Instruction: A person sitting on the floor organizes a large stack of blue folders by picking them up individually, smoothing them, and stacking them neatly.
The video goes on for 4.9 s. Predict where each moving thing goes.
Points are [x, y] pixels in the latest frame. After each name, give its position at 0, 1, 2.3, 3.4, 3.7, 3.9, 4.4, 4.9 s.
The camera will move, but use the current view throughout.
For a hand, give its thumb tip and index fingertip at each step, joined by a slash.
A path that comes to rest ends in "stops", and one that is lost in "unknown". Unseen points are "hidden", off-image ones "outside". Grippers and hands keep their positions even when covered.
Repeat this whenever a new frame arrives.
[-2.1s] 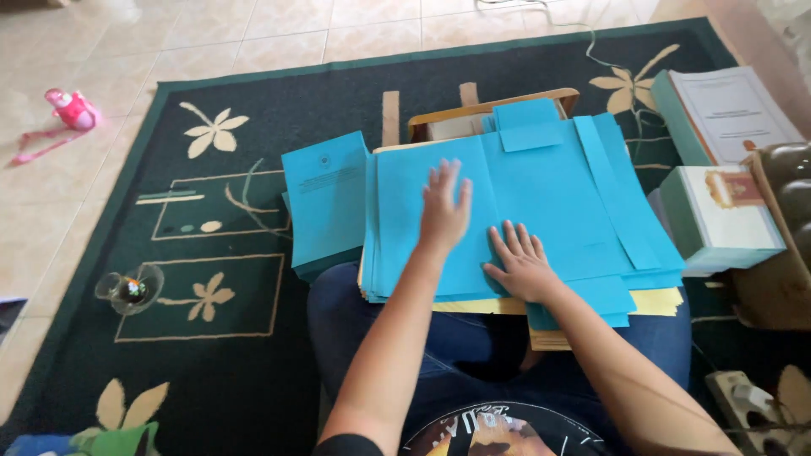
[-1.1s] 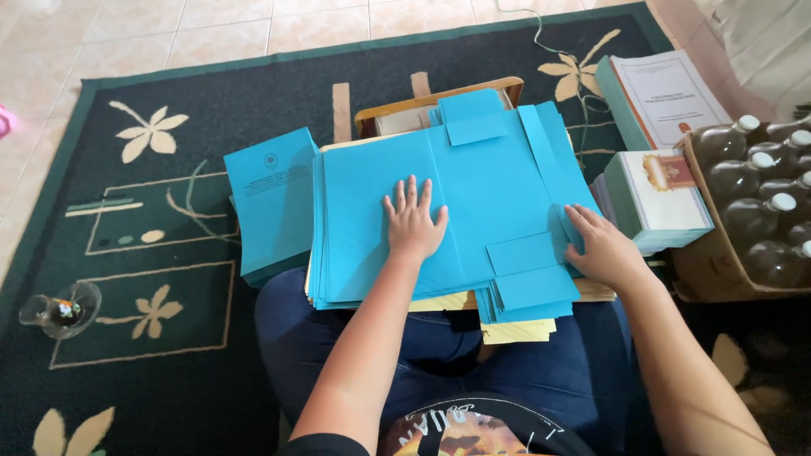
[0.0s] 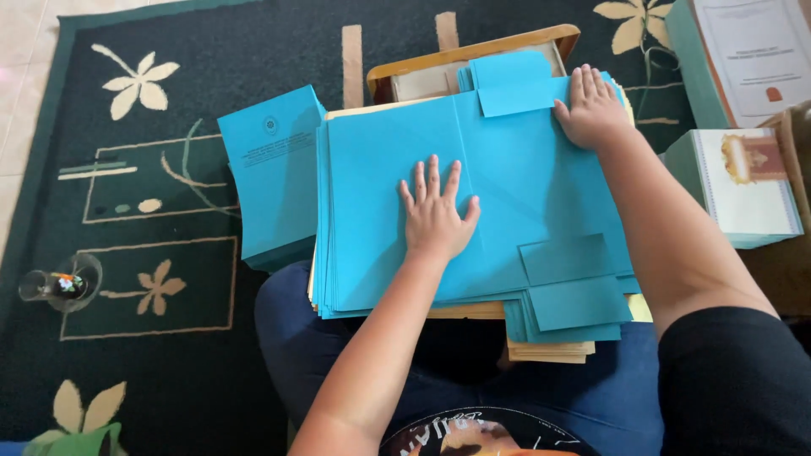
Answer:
blue paper folder: [471, 200] [459, 212] [468, 208] [474, 231] [444, 241] stops
blue paper folder: [275, 171] [275, 171] [275, 171] [275, 171] [275, 171] [275, 171] [287, 174] [256, 168]
left hand: [474, 203]/[457, 164] [465, 203]/[446, 168] [471, 201]/[447, 166] [468, 233]/[461, 195] [325, 231]/[322, 221] [263, 235]/[255, 234] [268, 243]/[261, 248] [220, 241]/[220, 230]
right hand: [551, 102]/[578, 73] [510, 212]/[538, 151] [546, 127]/[594, 94] [571, 288]/[591, 202] [546, 263]/[585, 226] [384, 256]/[387, 209] [324, 246]/[336, 240] [276, 241]/[303, 210]

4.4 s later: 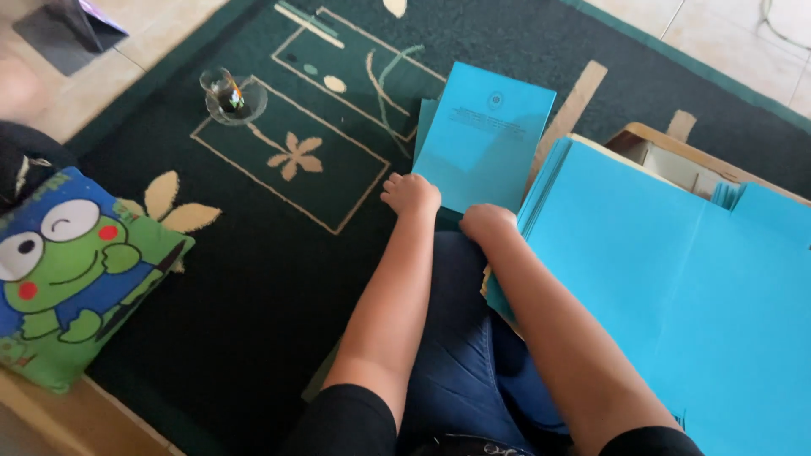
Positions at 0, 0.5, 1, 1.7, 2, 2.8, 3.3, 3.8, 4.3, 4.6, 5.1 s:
blue paper folder: [482, 139] [482, 120] outside [763, 340] [759, 335] [769, 337] [766, 332] [715, 293] [670, 288] [648, 279] [658, 282]
left hand: [423, 185]/[406, 183] [412, 158]/[418, 148] [667, 278]/[668, 265] [687, 367]/[685, 303] [684, 368]/[685, 307] [684, 375]/[686, 310] [683, 367]/[690, 312] [621, 176]/[626, 154] [678, 280]/[683, 247] [671, 283]/[675, 246] [671, 284]/[675, 248]
right hand: [470, 222]/[474, 223] [453, 192]/[482, 181] outside [803, 419]/outside [795, 415]/outside outside [758, 371]/[741, 356] [642, 333]/[657, 296] [645, 337]/[658, 300] [696, 348]/[733, 333] [756, 427]/[803, 399]

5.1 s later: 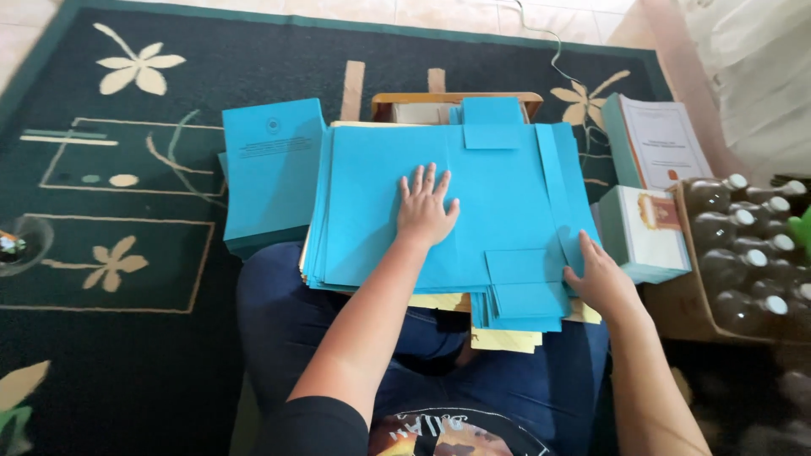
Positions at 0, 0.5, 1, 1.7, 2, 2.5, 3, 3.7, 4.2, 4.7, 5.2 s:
blue paper folder: [456, 206] [451, 194] [447, 186] [437, 205] [441, 206] [442, 193] [455, 183] [462, 207] [480, 195] [486, 192] [474, 218]
left hand: [455, 203]/[447, 176] [453, 200]/[446, 172] [455, 200]/[446, 171] [453, 204]/[445, 177] [455, 206]/[447, 179] [458, 207]/[452, 179] [461, 202]/[447, 173] [463, 217]/[460, 188] [467, 177]/[461, 152] [480, 206]/[471, 176] [472, 237]/[480, 212]
right hand: [565, 272]/[582, 234] [583, 254]/[577, 221] [519, 143]/[541, 126] [531, 295]/[537, 216] [518, 274]/[531, 202] [456, 151]/[489, 121] [456, 147]/[467, 118] [519, 244]/[553, 209] [516, 251]/[548, 212] [517, 248]/[546, 212] [492, 249]/[508, 219]

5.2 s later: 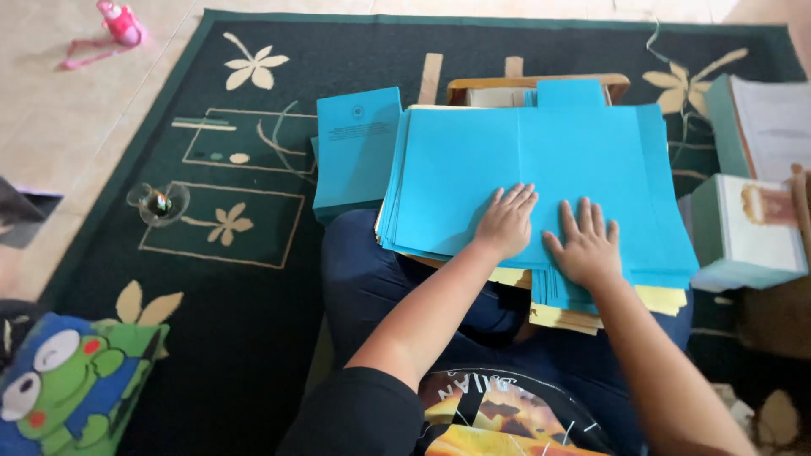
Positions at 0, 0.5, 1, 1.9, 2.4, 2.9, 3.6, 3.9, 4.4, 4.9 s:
blue paper folder: [523, 186] [468, 174] stops
blue paper folder: [355, 147] [355, 147] [357, 156] [354, 156] [352, 156] [286, 114] [588, 188] [582, 189] [582, 185] [589, 182]
left hand: [526, 219]/[536, 195] [343, 182]/[335, 183] [317, 209]/[307, 211] [314, 208]/[307, 212] [315, 200]/[308, 207] [262, 204]/[259, 195] [522, 227]/[520, 193] [525, 244]/[520, 203] [527, 245]/[519, 202] [513, 227]/[521, 200]
right hand: [546, 232]/[566, 204] [511, 234]/[538, 220] [375, 222]/[381, 224] [368, 217]/[373, 224] [367, 218]/[372, 225] [359, 163]/[374, 141] [639, 238]/[658, 223] [635, 238]/[650, 222] [638, 233]/[658, 235] [695, 187]/[653, 196]

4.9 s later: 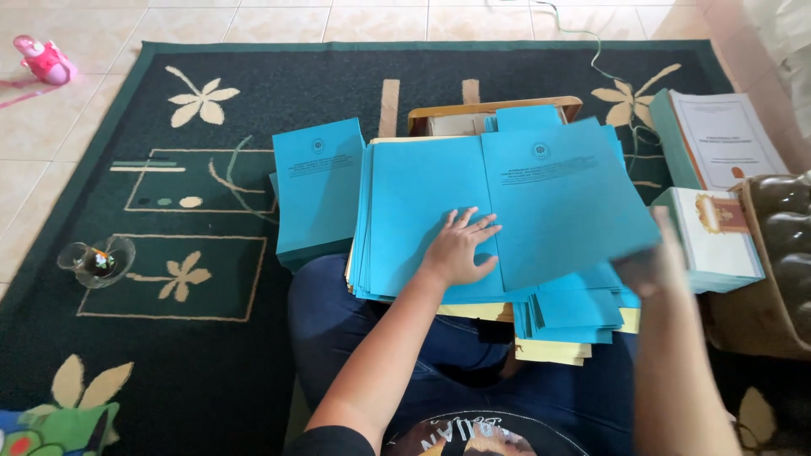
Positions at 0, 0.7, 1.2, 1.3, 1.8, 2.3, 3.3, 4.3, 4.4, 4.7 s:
blue paper folder: [564, 203] [489, 215] [475, 221] [477, 220] [478, 220] [477, 221] [473, 226] [480, 217] [480, 218] [488, 220]
left hand: [493, 256]/[498, 227] [353, 161]/[343, 140] [477, 219]/[472, 192] stops
right hand: [670, 207]/[627, 213] [468, 276]/[484, 232] [501, 258]/[524, 225] [518, 255]/[543, 229] [601, 271]/[612, 242] [639, 264]/[641, 216] [540, 174]/[556, 147] [530, 259]/[573, 230] [514, 230]/[558, 197] [492, 158]/[538, 140]

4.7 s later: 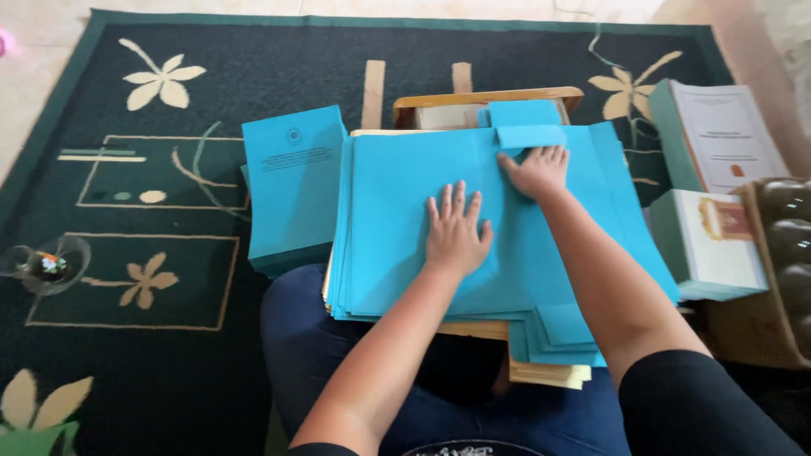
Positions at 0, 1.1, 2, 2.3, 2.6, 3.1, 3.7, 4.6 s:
blue paper folder: [488, 222] [495, 222] [495, 259] [451, 250] stops
left hand: [484, 228]/[477, 197] [488, 220]/[472, 189] [479, 235]/[478, 215] [430, 249]/[435, 236] [280, 239]/[268, 237] [268, 256]/[263, 258] [260, 261]/[260, 260] [238, 241]/[235, 231]
right hand: [495, 157]/[545, 138] [575, 175]/[618, 156] [568, 296]/[601, 265] [552, 285]/[581, 267] [369, 262]/[371, 239] [333, 247]/[342, 246] [333, 249]/[341, 250] [326, 244]/[329, 246]

